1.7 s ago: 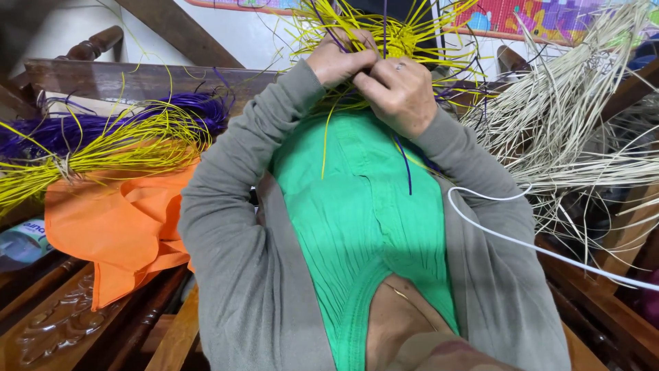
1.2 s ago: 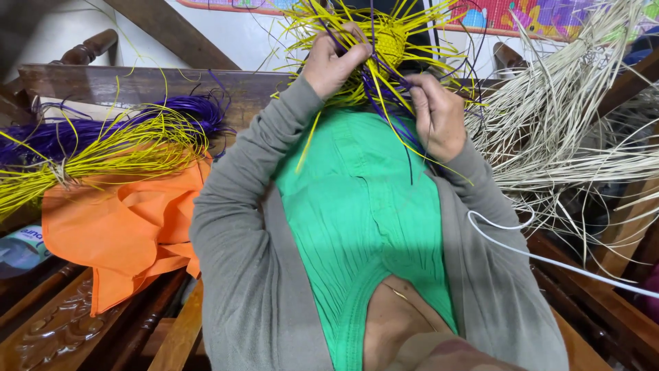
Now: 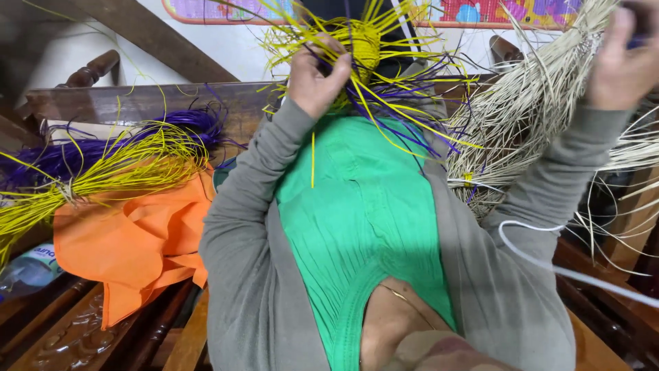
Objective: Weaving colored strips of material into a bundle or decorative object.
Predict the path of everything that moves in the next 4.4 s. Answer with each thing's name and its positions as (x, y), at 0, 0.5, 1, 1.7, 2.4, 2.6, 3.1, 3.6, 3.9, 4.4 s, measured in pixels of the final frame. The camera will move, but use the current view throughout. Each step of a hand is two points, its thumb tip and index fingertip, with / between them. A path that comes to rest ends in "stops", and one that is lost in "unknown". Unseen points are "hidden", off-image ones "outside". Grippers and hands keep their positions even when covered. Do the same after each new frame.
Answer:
yellow and purple woven piece: (358, 49) (360, 48) (361, 47) (358, 51) (359, 52) (362, 54) (362, 54) (368, 59) (362, 58) (361, 58)
left hand: (345, 55)/(343, 57) (362, 55)/(364, 55) (362, 57)/(362, 57) (359, 52)/(358, 65) (363, 64)/(367, 63) (364, 64)/(367, 62) (362, 65)/(370, 60) (363, 68)/(367, 62) stops
right hand: (620, 14)/(620, 17) (366, 69)/(376, 66) (369, 64)/(371, 56) (371, 62)/(365, 58) (370, 72)/(379, 74) (369, 79)/(382, 76) (372, 81)/(380, 82) (381, 100)/(379, 98) (377, 59)/(368, 51) (371, 64)/(360, 50)

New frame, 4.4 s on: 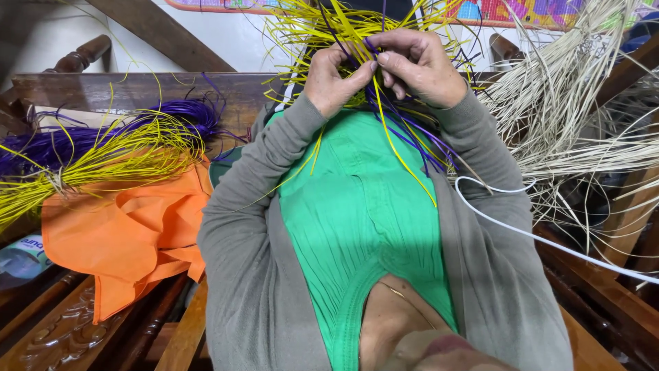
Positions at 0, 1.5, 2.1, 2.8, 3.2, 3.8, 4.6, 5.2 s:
yellow and purple woven piece: (369, 52) (370, 48) (361, 46) stops
left hand: (374, 63)/(376, 55) (373, 50)/(377, 54) (357, 61)/(355, 67) (354, 61)/(352, 69) (354, 64)/(347, 72) (358, 62)/(360, 69) (353, 66)/(355, 70) (357, 59)/(353, 61)
right hand: (379, 57)/(367, 43) (379, 65)/(384, 63) (367, 62)/(375, 56) (360, 59)/(360, 53) (357, 54)/(355, 49) (364, 72)/(359, 63) (358, 57)/(355, 55) (368, 45)/(359, 41)

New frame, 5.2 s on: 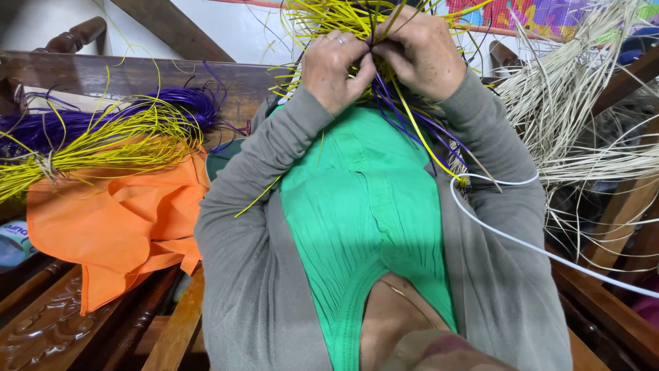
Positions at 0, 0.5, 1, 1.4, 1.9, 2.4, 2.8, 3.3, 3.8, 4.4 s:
yellow and purple woven piece: (371, 39) (374, 39) (372, 43) (377, 40) (376, 43) (388, 44) (380, 46) (384, 57) (353, 66) (353, 66)
left hand: (368, 57)/(363, 59) (367, 48)/(361, 62) (376, 56)/(366, 63) (372, 50)/(376, 53) (377, 66)/(372, 68) (379, 48)/(374, 67) (377, 44)/(371, 60) (318, 101)/(311, 87) (181, 70)/(175, 73) (179, 95)/(171, 87)
right hand: (379, 43)/(371, 38) (379, 65)/(374, 58) (380, 40)/(380, 30) (379, 63)/(376, 53) (387, 40)/(379, 46) (359, 108)/(402, 75) (396, 109)/(402, 71) (420, 112)/(419, 96) (430, 137)/(427, 78) (483, 89)/(485, 56)

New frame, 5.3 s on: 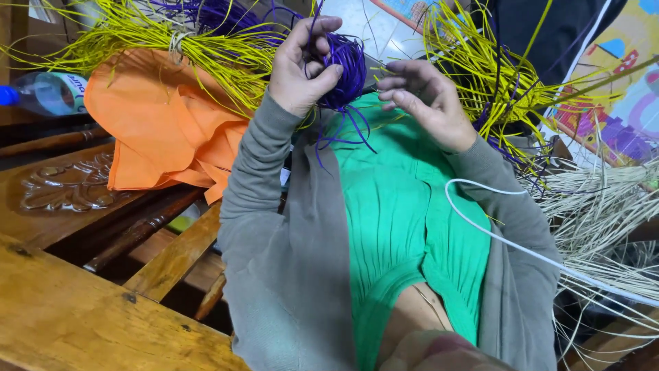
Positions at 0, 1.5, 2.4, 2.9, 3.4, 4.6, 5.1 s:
bundle of purple strips: (299, 46) (346, 57) (350, 60) (352, 58) (354, 58) (357, 59) (359, 56)
left hand: (338, 68)/(337, 22) (353, 89)/(367, 41) (362, 91)/(367, 42) (361, 91)/(366, 40) (362, 95)/(371, 42) (362, 97)/(374, 47) (374, 91)/(370, 42)
right hand: (395, 95)/(391, 67) (375, 106)/(389, 77) (375, 104)/(388, 86) (375, 102)/(391, 83) (373, 100)/(391, 86) (370, 103)/(393, 87) (364, 107)/(399, 80)

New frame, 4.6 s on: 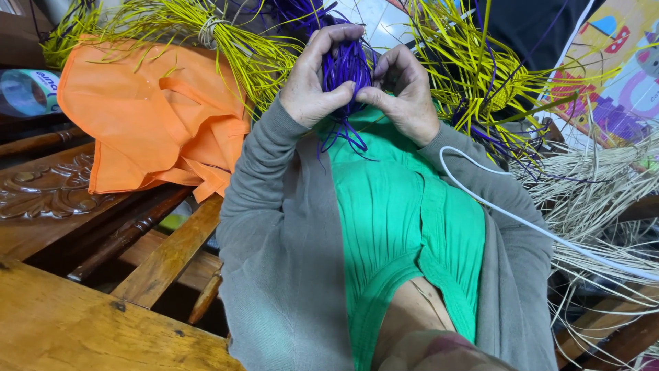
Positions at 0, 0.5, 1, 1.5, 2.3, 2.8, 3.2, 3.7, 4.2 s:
left hand: (348, 86)/(359, 31) (360, 79)/(354, 27) (348, 73)/(340, 16) (354, 73)/(346, 19) (353, 67)/(345, 16) (352, 66)/(345, 15) (350, 66)/(345, 17) (353, 70)/(349, 19) (357, 75)/(354, 24)
right hand: (357, 92)/(381, 74) (351, 97)/(386, 66) (362, 88)/(371, 81) (357, 96)/(361, 88) (364, 88)/(378, 82) (360, 92)/(364, 88) (362, 91)/(367, 88) (359, 87)/(367, 87) (355, 86)/(381, 59)

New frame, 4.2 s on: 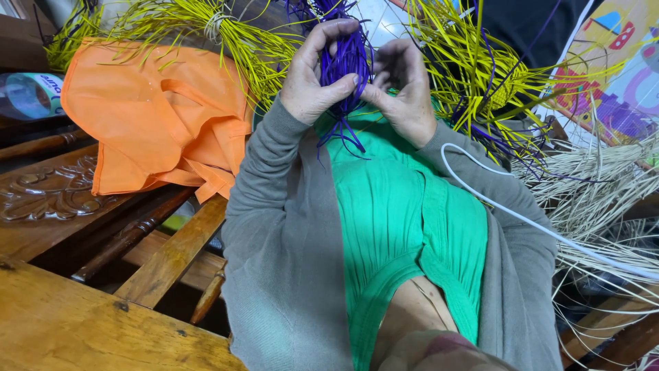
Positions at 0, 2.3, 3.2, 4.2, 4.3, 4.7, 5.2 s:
bundle of purple strips: (342, 47) (198, 22) (289, 5) stops
single purple strip: hidden hidden (578, 150) (558, 152) (560, 148) (592, 129) (577, 92)
left hand: (358, 76)/(355, 25) (299, 58)/(255, 37) (548, 166)/(585, 157) (451, 103)/(451, 104) (433, 89)/(431, 92) (380, 48)/(373, 57) (321, 15)/(319, 24)
right hand: (356, 86)/(382, 60) (628, 113)/(639, 108) (551, 163)/(557, 154) (649, 202)/(651, 205) outside outside outside

